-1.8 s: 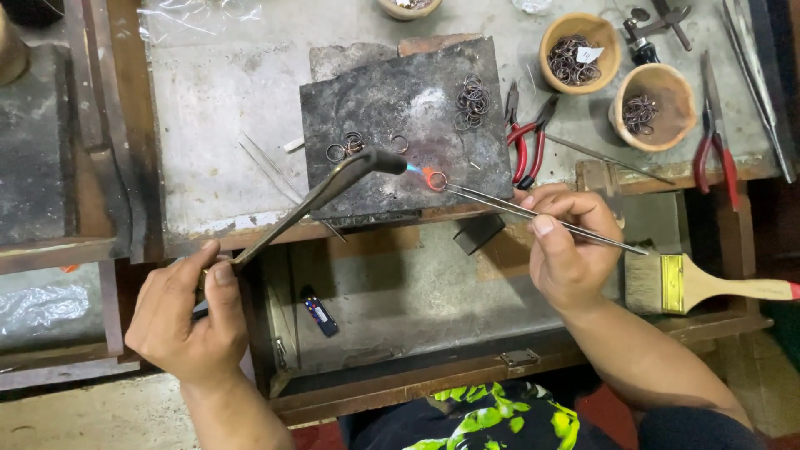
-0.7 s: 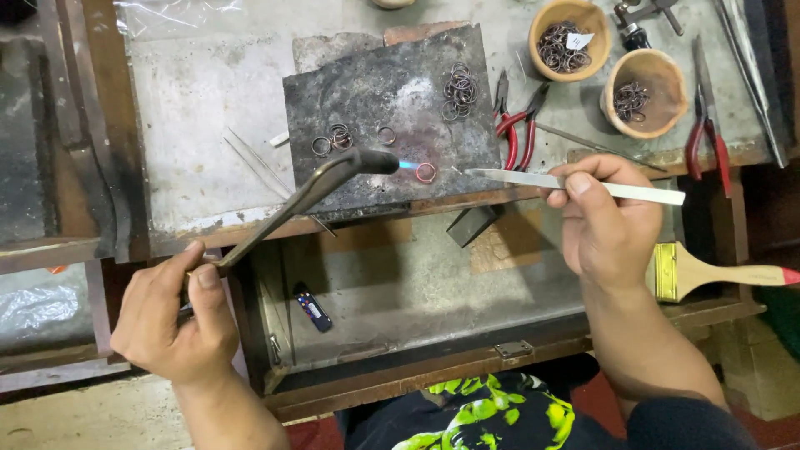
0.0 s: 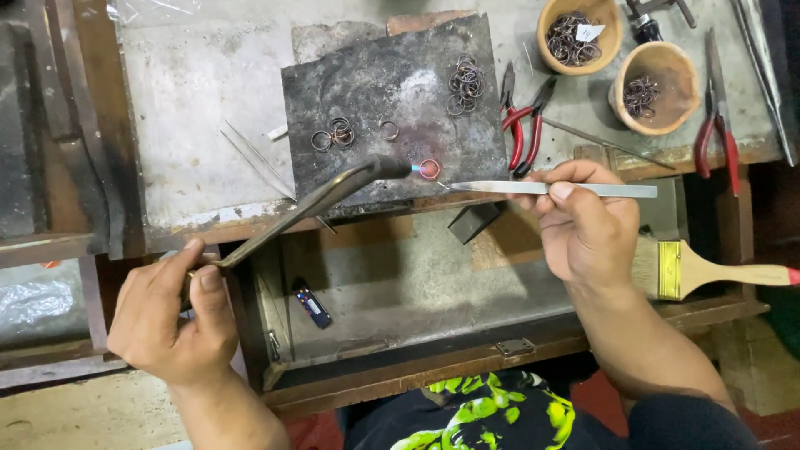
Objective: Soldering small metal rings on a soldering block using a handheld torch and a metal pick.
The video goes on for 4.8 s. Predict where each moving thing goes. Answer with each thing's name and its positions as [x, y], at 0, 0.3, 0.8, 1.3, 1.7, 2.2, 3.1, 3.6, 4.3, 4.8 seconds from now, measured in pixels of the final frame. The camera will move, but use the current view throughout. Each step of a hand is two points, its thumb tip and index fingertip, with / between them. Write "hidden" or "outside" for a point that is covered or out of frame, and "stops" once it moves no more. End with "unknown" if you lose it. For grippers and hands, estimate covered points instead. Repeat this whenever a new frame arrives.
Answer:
brass gas torch: [290, 217] [289, 218] [296, 222] [307, 223] [312, 222] [313, 221] [314, 221] [280, 209] [258, 204] [247, 206]
long steel tweezers: [552, 189] [553, 188] [550, 187] [550, 187] [550, 187] [547, 186] [579, 190] [583, 195] [569, 199] [553, 187]
short piece of solder wire: [444, 185] [442, 183] [440, 182] [438, 181] [438, 180] [438, 179] [465, 156] [467, 151] [459, 139] [459, 139]
left hand: [203, 268]/[197, 244] [204, 268]/[198, 244] [214, 267]/[211, 244] [223, 265]/[220, 242] [231, 261]/[225, 241] [236, 259]/[228, 240] [235, 260]/[229, 239] [205, 261]/[196, 238] [185, 266]/[180, 244] [177, 268]/[174, 246]
right hand: [553, 192]/[550, 183] [552, 188]/[549, 180] [550, 187]/[546, 181] [550, 187]/[546, 181] [551, 188]/[545, 180] [549, 186]/[545, 178] [574, 187]/[574, 177] [581, 197]/[586, 176] [556, 201]/[558, 186] [533, 184]/[534, 178]

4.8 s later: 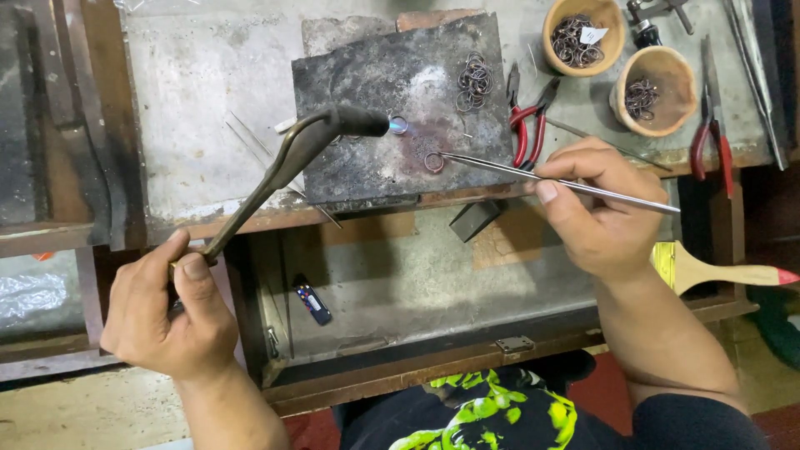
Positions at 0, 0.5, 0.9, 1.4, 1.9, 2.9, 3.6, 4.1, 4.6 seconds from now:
brass gas torch: [256, 198] [258, 197] [257, 197] [256, 194] [255, 192] [252, 184] [296, 192] [299, 198] [288, 202]
long steel tweezers: [561, 183] [585, 174] [600, 192] [610, 188] [622, 127] [521, 198] [561, 186] [548, 209] [548, 211]
small metal ring: [434, 161] [458, 176] [463, 188] [477, 177] [493, 71] hidden hidden hidden hidden
small metal ring: [398, 125] [398, 125] [398, 125] [398, 125] [398, 125] [434, 114] [433, 156] stops
left hand: [186, 258]/[181, 236] [183, 259]/[180, 234] [185, 258]/[181, 233] [184, 256]/[181, 234] [183, 255]/[182, 236] [180, 252]/[178, 233] [221, 243]/[218, 226] [225, 241]/[218, 231] [212, 251]/[203, 238]
right hand: [542, 179]/[542, 174] [587, 172]/[580, 164] [603, 196]/[597, 182] [608, 188]/[605, 175] [610, 117]/[609, 106] [509, 204]/[510, 193] [555, 191]/[557, 183] [548, 216]/[546, 203] [544, 221]/[547, 210]

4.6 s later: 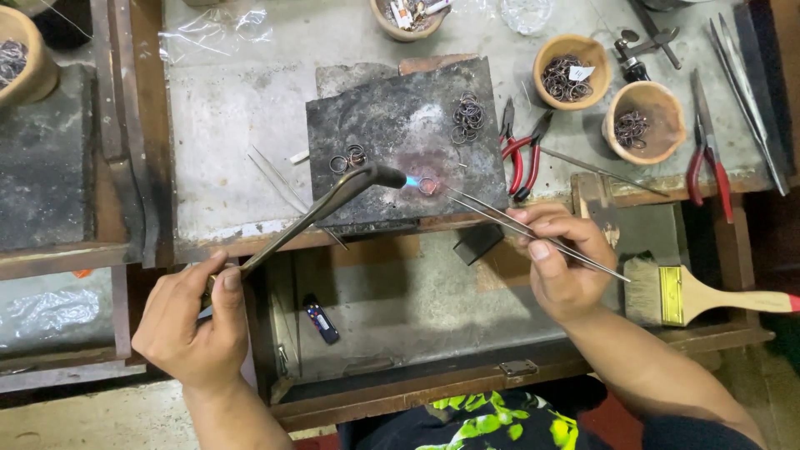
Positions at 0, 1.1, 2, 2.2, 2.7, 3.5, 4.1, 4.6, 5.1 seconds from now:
left hand: [229, 269]/[222, 258] [228, 272]/[223, 258] [216, 272]/[212, 256] [226, 273]/[222, 259] [226, 272]/[222, 258] [219, 272]/[214, 258] [217, 274]/[214, 260] [212, 277]/[208, 260] [220, 275]/[219, 261]
right hand: [535, 244]/[538, 234] [521, 248]/[524, 234] stops

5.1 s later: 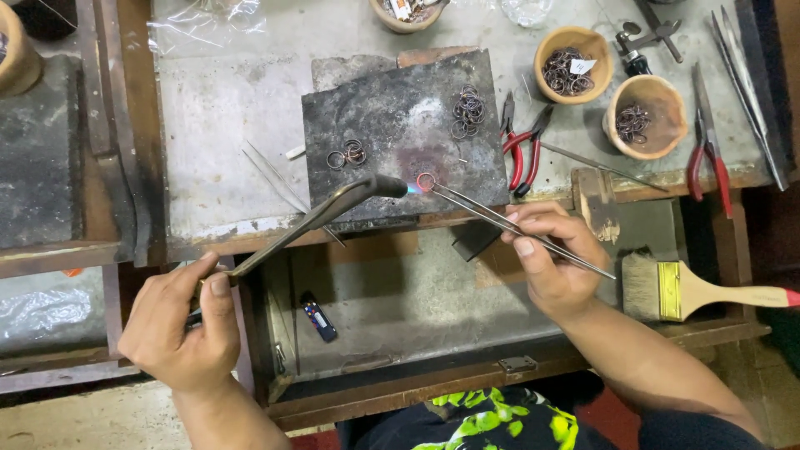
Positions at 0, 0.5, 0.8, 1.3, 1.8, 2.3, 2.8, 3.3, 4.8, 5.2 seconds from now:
brass gas torch: [292, 231] [279, 227] [289, 229] [306, 228] [297, 220] [294, 214] [229, 205] [261, 210] [267, 214] [293, 221]
long steel tweezers: [525, 234] [526, 233] [525, 233] [525, 232] [526, 232] [526, 231] [560, 208] [567, 208] [566, 206] [545, 203]
short piece of solder wire: [462, 160] [462, 160] [462, 160] [462, 160] [462, 160] [462, 160] [462, 160] [465, 160] [459, 189] [443, 199]
left hand: [214, 274]/[213, 260] [206, 275]/[203, 257] [213, 273]/[211, 258] [227, 271]/[225, 259] [222, 266]/[222, 254] [221, 260]/[220, 249] [177, 268]/[176, 252] [197, 267]/[198, 251] [200, 267]/[199, 253] [218, 268]/[213, 252]
right hand: [519, 241]/[522, 229] [522, 242]/[525, 229] [522, 242]/[524, 230] [520, 240]/[522, 230] [520, 239]/[522, 229] [521, 239]/[523, 227] [560, 212]/[564, 200] [561, 204]/[560, 201] [565, 202]/[554, 195] [550, 203]/[540, 193]

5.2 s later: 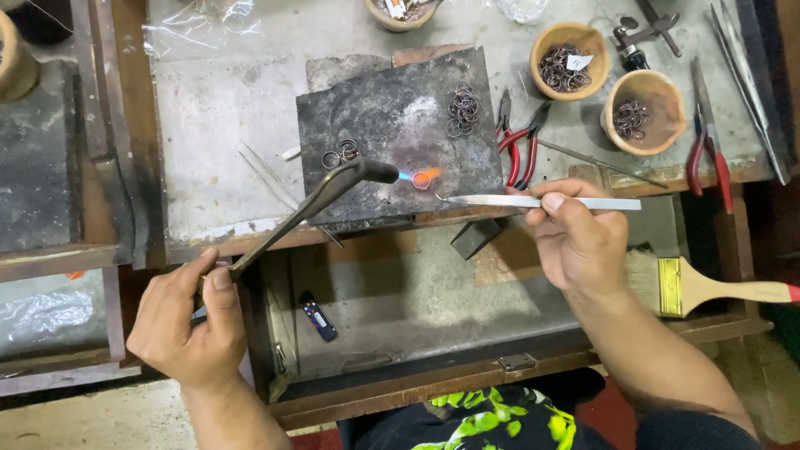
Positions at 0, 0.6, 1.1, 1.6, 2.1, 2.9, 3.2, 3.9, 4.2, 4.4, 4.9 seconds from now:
brass gas torch: [290, 221] [270, 219] [307, 232] [319, 222] [294, 225] [301, 231] [300, 230] [315, 229] stops
left hand: [216, 270]/[211, 253] [199, 271]/[198, 257] [225, 274]/[223, 258] [247, 269]/[238, 253] [221, 271]/[215, 254] [222, 274]/[222, 255] [224, 274]/[222, 255] [241, 269]/[237, 251] stops

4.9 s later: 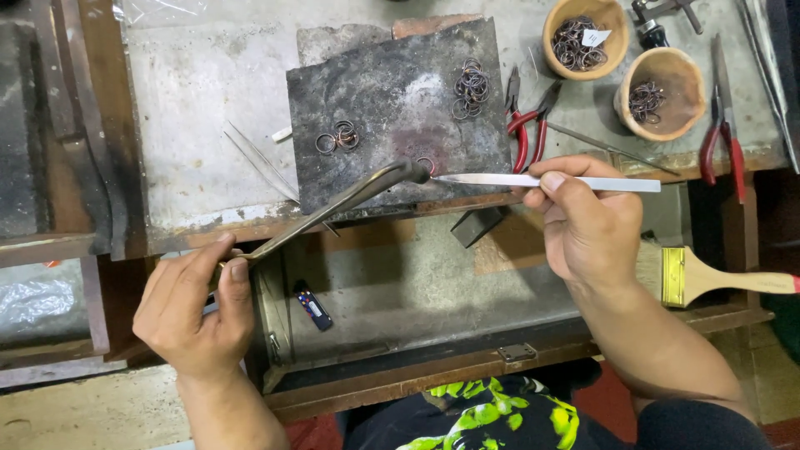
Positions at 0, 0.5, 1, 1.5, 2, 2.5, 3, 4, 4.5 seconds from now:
brass gas torch: [315, 219] [311, 219] [314, 219] [294, 213] [311, 217] [307, 218] [258, 203] [263, 209] [252, 201]
long steel tweezers: [549, 183] [577, 191] [565, 210] [577, 207] [591, 212] [589, 213] [592, 210] [571, 256] [573, 193]
short piece of solder wire: [434, 177] [459, 164] [454, 164] hidden hidden hidden hidden hidden hidden
left hand: [235, 261]/[230, 241] [230, 261]/[227, 241] [234, 261]/[229, 239] [215, 262]/[211, 241] [233, 260]/[227, 240] [228, 261]/[224, 241] [188, 263]/[184, 242] [193, 263]/[189, 241] [183, 262]/[182, 240]
right hand: [546, 179]/[535, 171] [574, 185]/[565, 174] [559, 214]/[562, 201] [579, 205]/[573, 196] [586, 213]/[586, 198] [586, 213]/[585, 200] [589, 208]/[583, 196] [550, 246]/[544, 244] [550, 187]/[548, 171]

